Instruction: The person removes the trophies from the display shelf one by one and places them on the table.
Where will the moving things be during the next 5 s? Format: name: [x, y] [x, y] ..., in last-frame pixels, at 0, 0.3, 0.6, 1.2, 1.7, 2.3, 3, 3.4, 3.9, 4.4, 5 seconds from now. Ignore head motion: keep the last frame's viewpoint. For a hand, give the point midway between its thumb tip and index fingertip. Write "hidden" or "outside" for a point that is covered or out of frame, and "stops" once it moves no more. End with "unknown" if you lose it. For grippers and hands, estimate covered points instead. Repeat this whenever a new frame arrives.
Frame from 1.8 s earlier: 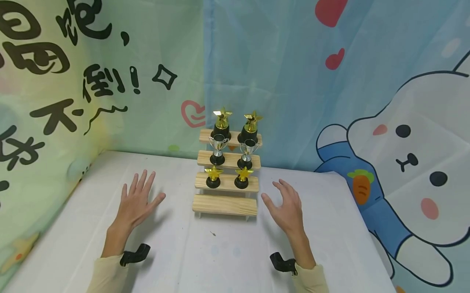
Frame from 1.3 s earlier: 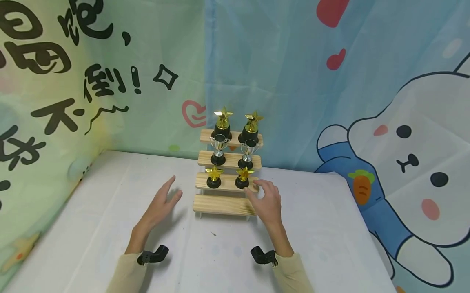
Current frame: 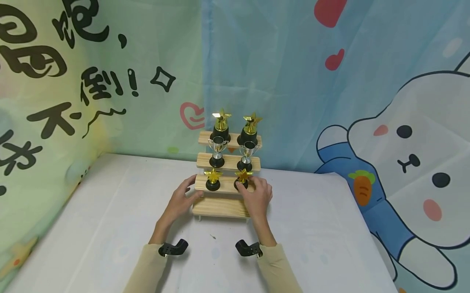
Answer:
small gold star trophy: [242, 180] [241, 181] [241, 184] [249, 200] [244, 229] [244, 237] [242, 239] stops
right hand: [251, 180] [250, 181] [251, 182] [256, 197] [253, 227] [252, 232] [251, 235] [250, 234] [250, 235] [267, 230] [271, 171]

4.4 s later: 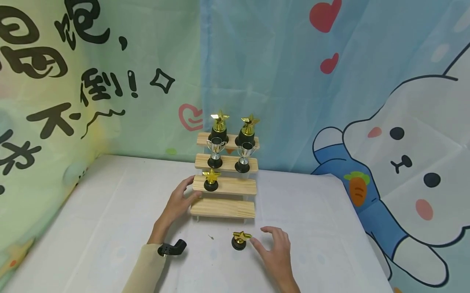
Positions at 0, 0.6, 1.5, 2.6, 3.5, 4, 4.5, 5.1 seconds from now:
silver cup trophy: [244, 157] [244, 157] [244, 157] [259, 199] [245, 259] [241, 264] stops
right hand: [264, 229] [268, 172] [251, 161] [264, 199] [250, 257] [247, 261] [247, 261] [277, 235]

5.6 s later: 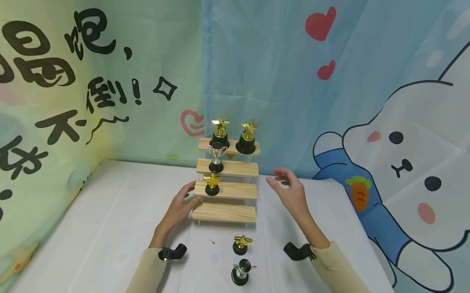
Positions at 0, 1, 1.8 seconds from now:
right hand: [278, 173] [254, 136] [254, 139]

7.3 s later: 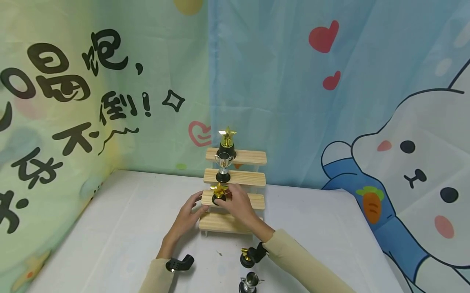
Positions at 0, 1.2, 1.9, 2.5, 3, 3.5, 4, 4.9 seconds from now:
small gold star trophy: [219, 194] [217, 197] [255, 208] [275, 250] [276, 260] [274, 267] stops
right hand: [228, 194] [226, 196] [261, 211] [280, 248] [280, 259] [279, 264] [279, 263] [294, 240]

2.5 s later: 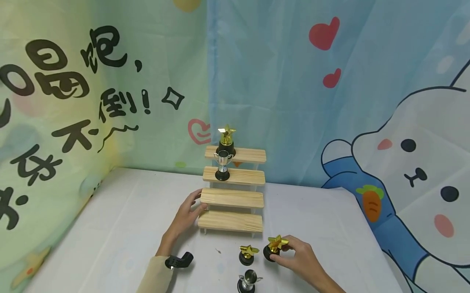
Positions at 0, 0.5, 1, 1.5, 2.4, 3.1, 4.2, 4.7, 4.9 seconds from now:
small gold star trophy: [274, 248] [274, 258] [273, 265] stops
right hand: [279, 246] [279, 257] [278, 262] [278, 261] [293, 238] [270, 196] [240, 174] [235, 172] [232, 171]

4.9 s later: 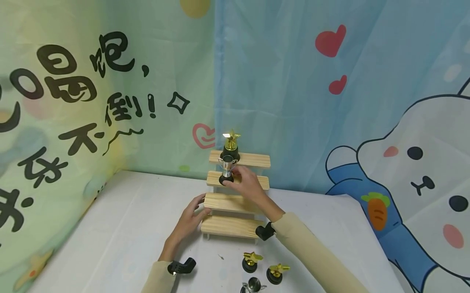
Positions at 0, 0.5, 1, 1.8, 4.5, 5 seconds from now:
silver cup trophy: [227, 170] [227, 170] [237, 172] [287, 234] [281, 290] [281, 290]
right hand: [237, 176] [235, 175] [244, 175] [289, 235] [311, 270] [282, 179]

